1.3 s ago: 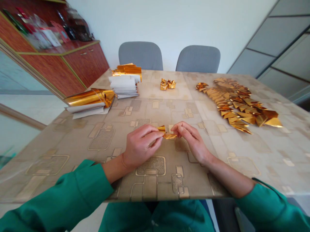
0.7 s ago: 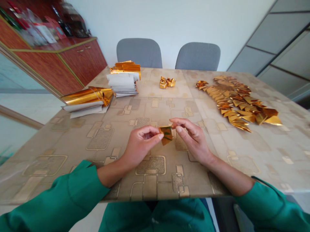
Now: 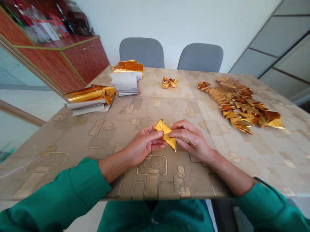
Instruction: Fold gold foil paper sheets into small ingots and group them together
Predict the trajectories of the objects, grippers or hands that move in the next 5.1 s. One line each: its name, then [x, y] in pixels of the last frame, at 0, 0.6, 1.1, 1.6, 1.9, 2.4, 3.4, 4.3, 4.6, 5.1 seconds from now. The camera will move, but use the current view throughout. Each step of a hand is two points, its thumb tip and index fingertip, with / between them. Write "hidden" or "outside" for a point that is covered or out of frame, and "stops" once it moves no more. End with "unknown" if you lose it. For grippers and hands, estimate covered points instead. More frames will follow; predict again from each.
left hand: [165, 134]/[164, 132] [169, 138]/[163, 138] [168, 137]/[163, 137] [165, 135]/[164, 132] [167, 136]/[164, 136] [166, 139]/[166, 136] [169, 137]/[172, 141] [170, 140]/[174, 141] [170, 138]/[173, 139] [169, 137]/[171, 139]
right hand: [174, 139]/[168, 138] [170, 139]/[170, 138] [172, 148]/[170, 148] [174, 141]/[169, 138] [173, 142]/[171, 138] [176, 142]/[172, 143] [173, 136]/[175, 139] [173, 136]/[175, 140] [171, 137]/[172, 140] [171, 136]/[173, 140]

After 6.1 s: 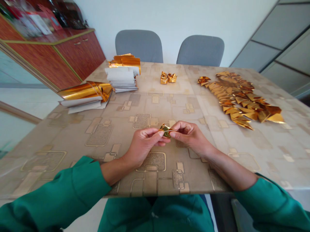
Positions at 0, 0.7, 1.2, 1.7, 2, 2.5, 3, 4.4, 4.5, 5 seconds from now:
folded gold foil paper: [166, 131] [167, 131] [166, 130] [165, 131] [166, 128] [169, 128] [171, 132] [168, 140] [167, 139] [170, 142]
left hand: [166, 132]/[167, 134] [167, 133]/[163, 135] [166, 132]/[161, 133] [166, 132]/[160, 134] [165, 131]/[164, 129] [165, 131]/[162, 129] [168, 132]/[163, 132] [168, 140]/[167, 144] [168, 139]/[169, 144] [167, 138]/[166, 141]
right hand: [170, 133]/[172, 135] [167, 137]/[171, 136] [167, 137]/[170, 133] [168, 133]/[171, 133] [169, 132]/[174, 134] [169, 134]/[176, 134] [165, 136]/[173, 136] [175, 137]/[177, 142] [175, 137]/[177, 143] [172, 137]/[172, 140]

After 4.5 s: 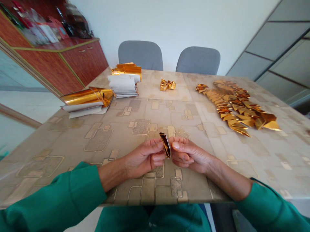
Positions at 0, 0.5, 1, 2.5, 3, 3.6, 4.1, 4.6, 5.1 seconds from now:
left hand: [167, 146]/[167, 150] [166, 144]/[164, 147] [167, 147]/[167, 147] [166, 147]/[165, 142] [167, 148]/[164, 141] [167, 143]/[161, 141] [169, 147]/[162, 142] [169, 148]/[162, 141] [166, 143]/[164, 137]

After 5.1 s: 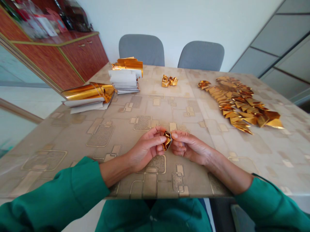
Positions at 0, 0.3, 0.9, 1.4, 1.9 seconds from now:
folded gold foil paper: [167, 140] [168, 139] [168, 133] [168, 141] [168, 137]
left hand: [168, 139]/[166, 134] [168, 140]/[167, 133] [165, 132]/[163, 129] [167, 136]/[170, 133] [167, 136]/[168, 132]
right hand: [172, 136]/[177, 141] [173, 134]/[176, 138] [172, 142]/[169, 136] [171, 136]/[167, 140] [174, 138]/[170, 138]

